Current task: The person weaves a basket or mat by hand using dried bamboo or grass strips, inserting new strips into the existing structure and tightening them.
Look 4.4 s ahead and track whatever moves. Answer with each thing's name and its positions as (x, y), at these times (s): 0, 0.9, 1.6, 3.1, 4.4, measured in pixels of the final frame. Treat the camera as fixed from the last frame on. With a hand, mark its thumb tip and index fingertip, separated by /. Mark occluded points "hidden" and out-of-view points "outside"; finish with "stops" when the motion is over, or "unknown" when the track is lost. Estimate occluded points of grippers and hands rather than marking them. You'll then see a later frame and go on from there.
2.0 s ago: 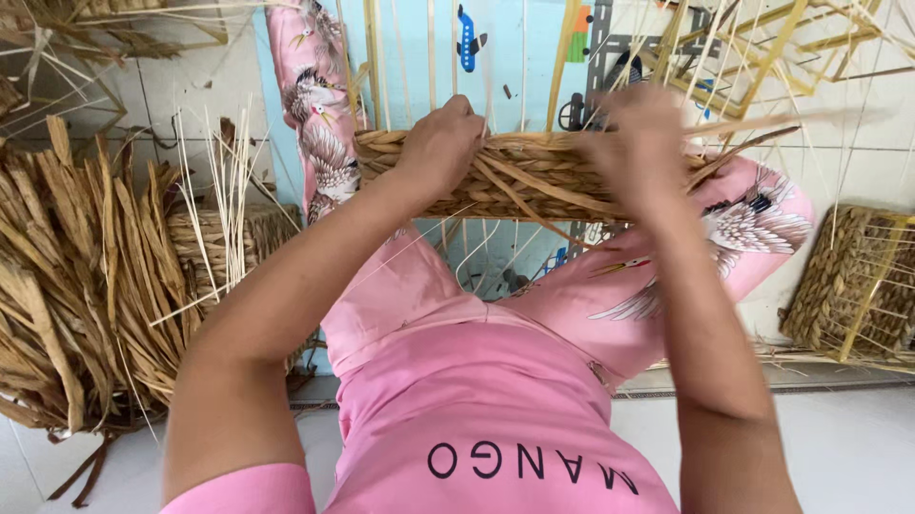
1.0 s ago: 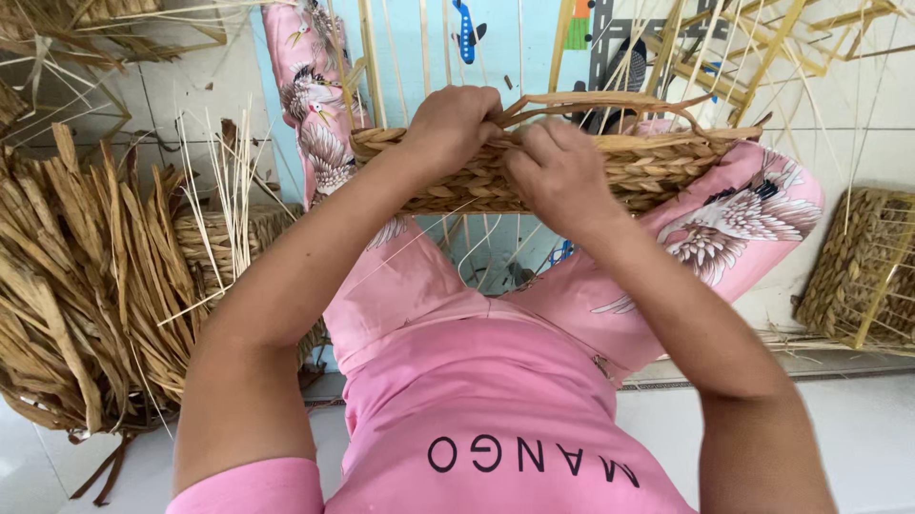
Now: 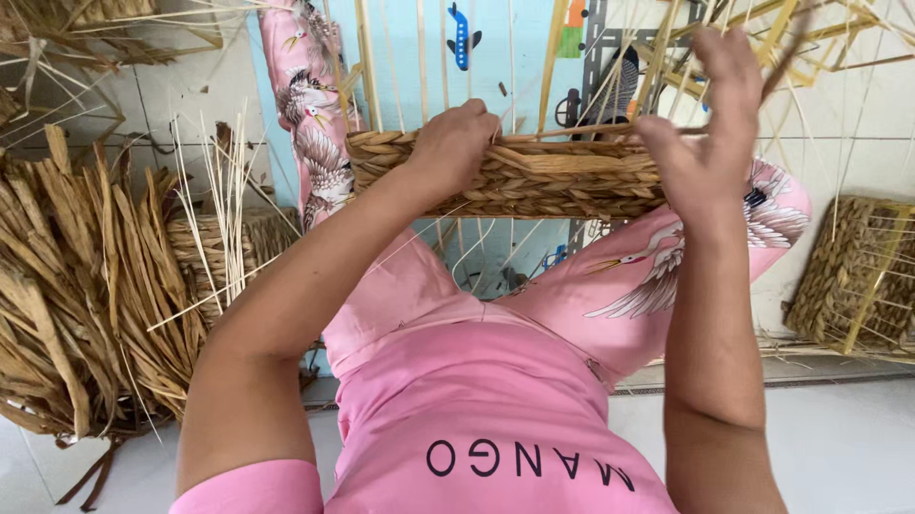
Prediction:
left hand: (484, 141)/(490, 134) (506, 140)/(501, 129) (521, 130)/(513, 121) (526, 136)/(524, 134) (531, 128)/(541, 124)
right hand: (626, 126)/(664, 67) (527, 157)/(528, 142) (605, 150)/(572, 145) (549, 167)/(561, 154) (584, 184)/(595, 171)

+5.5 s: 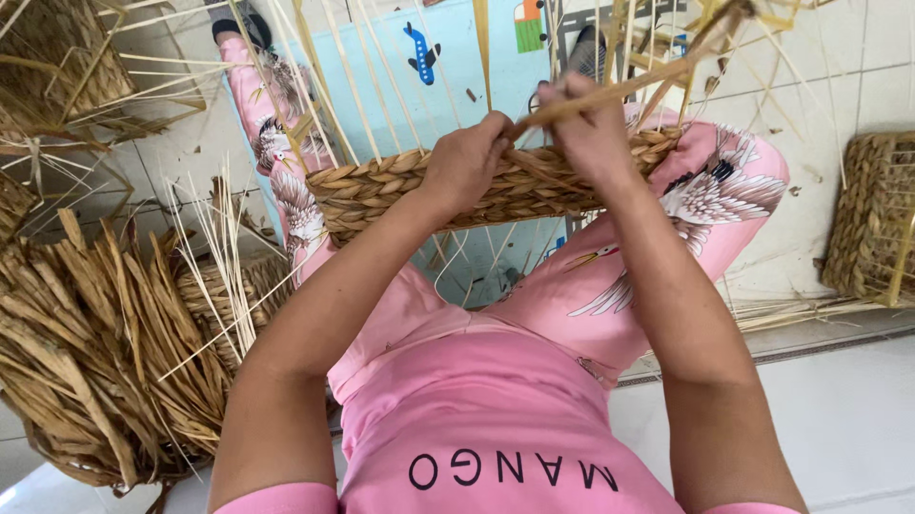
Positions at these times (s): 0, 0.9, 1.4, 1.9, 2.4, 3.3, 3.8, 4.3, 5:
partly woven basket with upright spokes: (497, 183) (482, 184) (488, 181) (481, 187) (471, 189) (510, 50) (451, 140) (446, 205) (460, 205)
left hand: (509, 139)/(506, 132) (517, 129)/(524, 112) (530, 134)/(522, 129) (524, 133)/(523, 125) (529, 141)/(532, 139) outside (269, 67)/(196, 38) (308, 160)/(243, 146) (331, 186)/(281, 171)
right hand: (547, 96)/(547, 116) (554, 165)/(557, 147) (557, 136)/(558, 126) (563, 129)/(551, 124) (557, 151)/(565, 142) (756, 7)/outside (634, 122)/(660, 100) (587, 164)/(614, 125) (584, 172)/(624, 121)

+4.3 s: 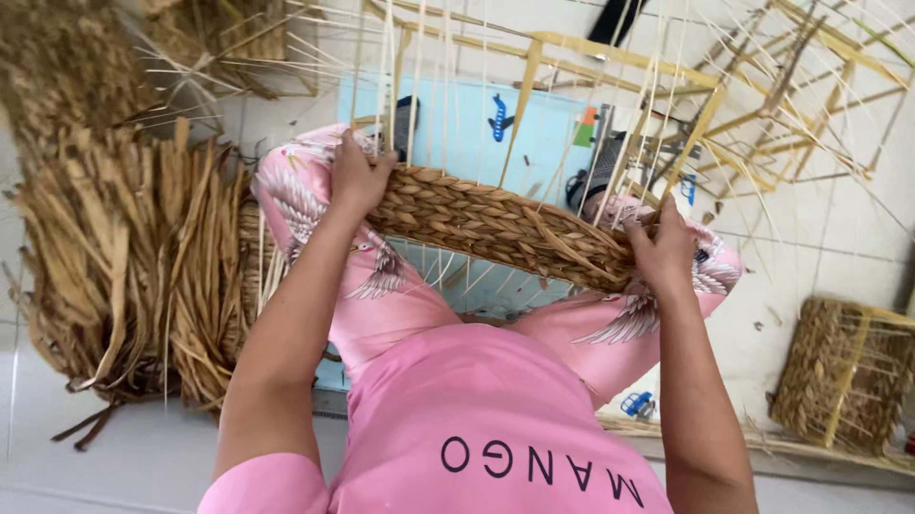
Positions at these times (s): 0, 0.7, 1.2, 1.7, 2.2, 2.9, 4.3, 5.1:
partly woven basket with upright spokes: (500, 226) (509, 229) (511, 231) (501, 239) (484, 247) (479, 248) (483, 237) (484, 238)
bunch of dried grass strips: (203, 264) (203, 264) (203, 264) (203, 264) (203, 264) (186, 296) (180, 264) (158, 306)
left hand: (394, 155)/(344, 128) (409, 181)/(370, 157) (403, 175)/(373, 160) (406, 182)/(383, 170) (388, 191)/(369, 167) (226, 357)/(160, 376) (215, 293)/(163, 313) (210, 353)/(201, 359)
right hand: (629, 224)/(657, 200) (622, 232)/(664, 200) (635, 237)/(684, 198) (630, 244)/(669, 211) (654, 241)/(678, 229) (656, 226)/(669, 227) (663, 236)/(677, 227) (659, 232)/(671, 221)

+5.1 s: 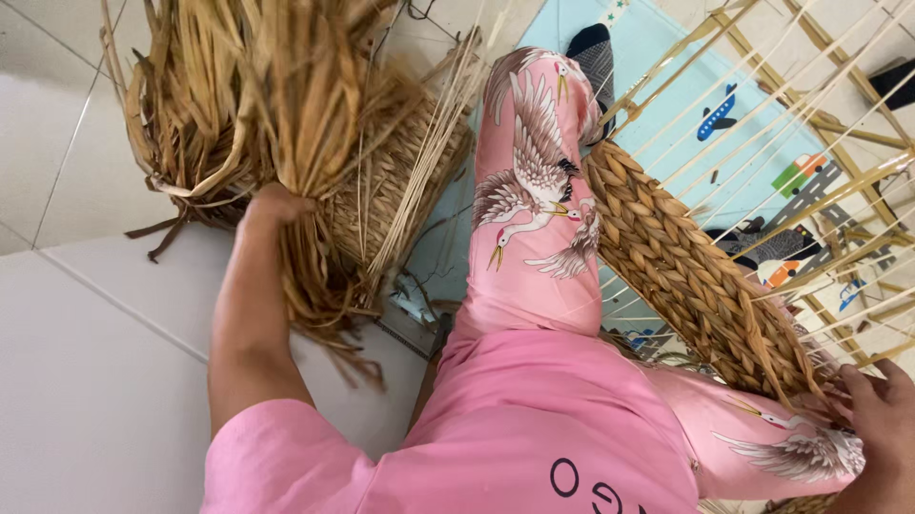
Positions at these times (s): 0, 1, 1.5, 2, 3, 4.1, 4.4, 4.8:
bunch of dried grass strips: (307, 136) (376, 141) stops
long dried grass weaving strips: hidden hidden hidden hidden hidden (866, 407) (824, 346) (649, 232)
thin pale bamboo stick: hidden (322, 102) (237, 106) (318, 329) hidden hidden hidden hidden
left hand: (321, 205)/(305, 202) (319, 121)/(312, 128) (222, 143)/(219, 141) (325, 266)/(316, 258) unknown
right hand: (849, 361)/(865, 355) (884, 369)/(895, 369) (878, 359)/(874, 366) (862, 357)/(861, 367) (809, 273)/(823, 242) (810, 282)/(815, 277) (813, 272)/(819, 266) (690, 268)/(702, 261)

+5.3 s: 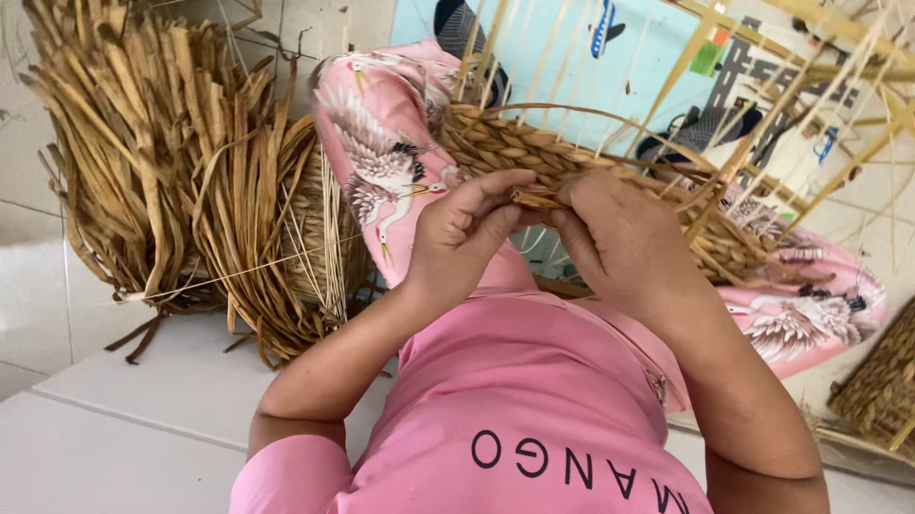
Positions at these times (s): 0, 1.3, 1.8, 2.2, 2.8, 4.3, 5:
partly woven basket with upright spokes: (600, 186) (578, 211) (565, 204) (569, 205) (558, 208) stops
long dried grass weaving strips: (600, 207) (749, 247) (736, 261) (754, 250) (723, 248) (809, 171) (766, 248)
left hand: (515, 215)/(526, 178) (627, 186)/(625, 178) (630, 171)/(634, 158) (634, 200)/(645, 189) (636, 182)/(639, 170) (658, 187)/(659, 176) (649, 203)/(655, 186)
right hand: (553, 217)/(565, 208) (670, 209)/(677, 196) (642, 207)/(646, 196) (700, 207)/(710, 192) (658, 205)/(663, 182) (663, 229)/(674, 211) (692, 186)/(685, 182)

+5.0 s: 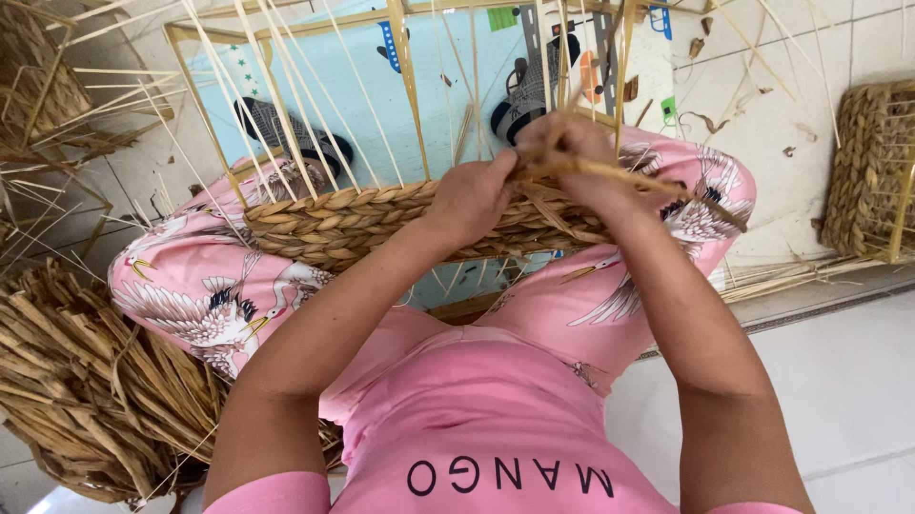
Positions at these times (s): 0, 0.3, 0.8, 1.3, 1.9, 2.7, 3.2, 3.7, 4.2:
long dried grass weaving strips: (629, 177) (637, 166) (671, 122) (645, 177) (688, 134) (668, 140) (668, 96) (703, 66) (636, 127)
left hand: (511, 184)/(508, 167) (523, 174)/(534, 154) (531, 167)/(530, 162) (525, 167)/(518, 150) (541, 180)/(538, 175) (539, 177)/(530, 176) (527, 163)/(518, 140) (545, 172)/(553, 156) (535, 170)/(532, 152)
right hand: (540, 151)/(533, 150) (587, 176)/(565, 180) (568, 178)/(573, 158) (690, 149)/(728, 135) (808, 67)/(815, 52) (675, 143)/(683, 114) (588, 199)/(591, 188) (582, 168)/(577, 142) (549, 166)/(548, 167)

